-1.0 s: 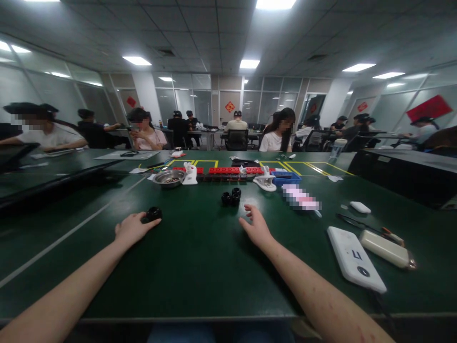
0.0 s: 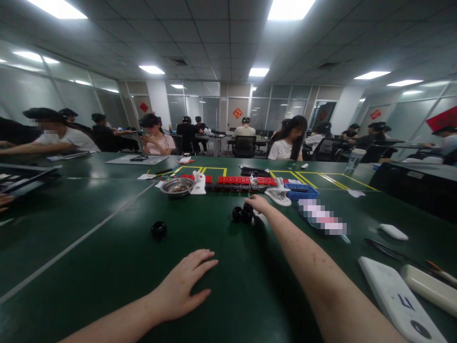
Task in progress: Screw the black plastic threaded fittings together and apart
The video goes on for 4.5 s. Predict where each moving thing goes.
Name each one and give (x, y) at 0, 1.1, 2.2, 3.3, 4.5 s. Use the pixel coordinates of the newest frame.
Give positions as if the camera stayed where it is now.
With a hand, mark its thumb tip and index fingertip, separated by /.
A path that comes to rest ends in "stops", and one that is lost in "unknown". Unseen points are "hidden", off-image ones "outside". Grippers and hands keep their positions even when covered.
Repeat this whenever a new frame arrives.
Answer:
black plastic threaded fitting: (159, 230) (156, 228) (121, 227) stops
black plastic threaded fitting: (248, 207) hidden (249, 253) (241, 264) (241, 263)
left hand: (203, 288)/(218, 262) (164, 230)/(137, 210) (236, 295)/(229, 249) (242, 282)/(241, 260) (244, 283)/(240, 261)
right hand: (248, 199)/(250, 200) (274, 221)/(273, 223) (242, 255)/(240, 243) (236, 278)/(239, 240) (242, 267)/(240, 244)

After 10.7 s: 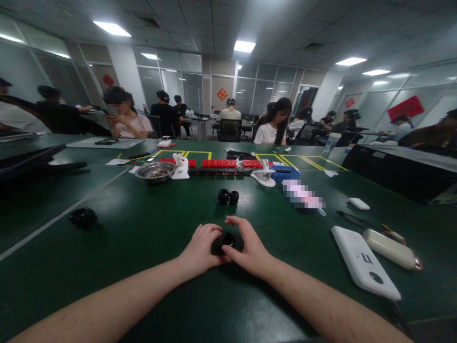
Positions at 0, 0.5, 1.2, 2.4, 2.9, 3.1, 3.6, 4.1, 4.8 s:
right hand: (228, 248)/(228, 219) (230, 247)/(228, 218) (225, 247)/(230, 222) (230, 244)/(224, 225) (231, 248)/(222, 231) (228, 250)/(224, 224) (229, 251)/(226, 220) (230, 252)/(225, 221) (223, 251)/(224, 224)

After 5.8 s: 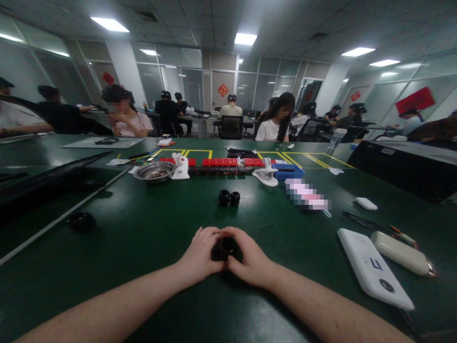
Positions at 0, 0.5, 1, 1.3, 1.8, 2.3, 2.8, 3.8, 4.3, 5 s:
right hand: (232, 259)/(222, 233) (230, 260)/(222, 232) (229, 259)/(224, 228) (229, 254)/(225, 233) (234, 258)/(226, 229) (230, 253)/(229, 224) (231, 251)/(230, 222) (232, 250)/(232, 219) (227, 252)/(232, 221) (229, 251)/(229, 224)

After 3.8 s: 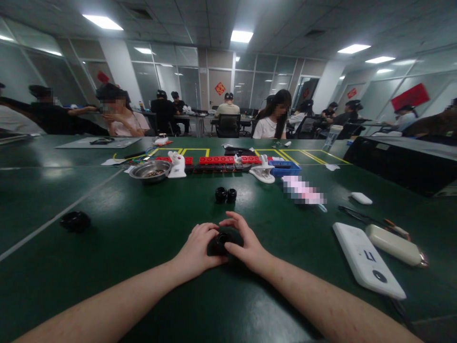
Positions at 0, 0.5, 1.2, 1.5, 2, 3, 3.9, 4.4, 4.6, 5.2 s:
right hand: (227, 245)/(227, 215) (222, 247)/(227, 217) (225, 246)/(225, 220) (225, 246)/(225, 217) (227, 247)/(224, 219) (224, 249)/(224, 220) (224, 248)/(226, 218) (223, 248)/(225, 222) (227, 252)/(220, 222) (224, 247)/(225, 221)

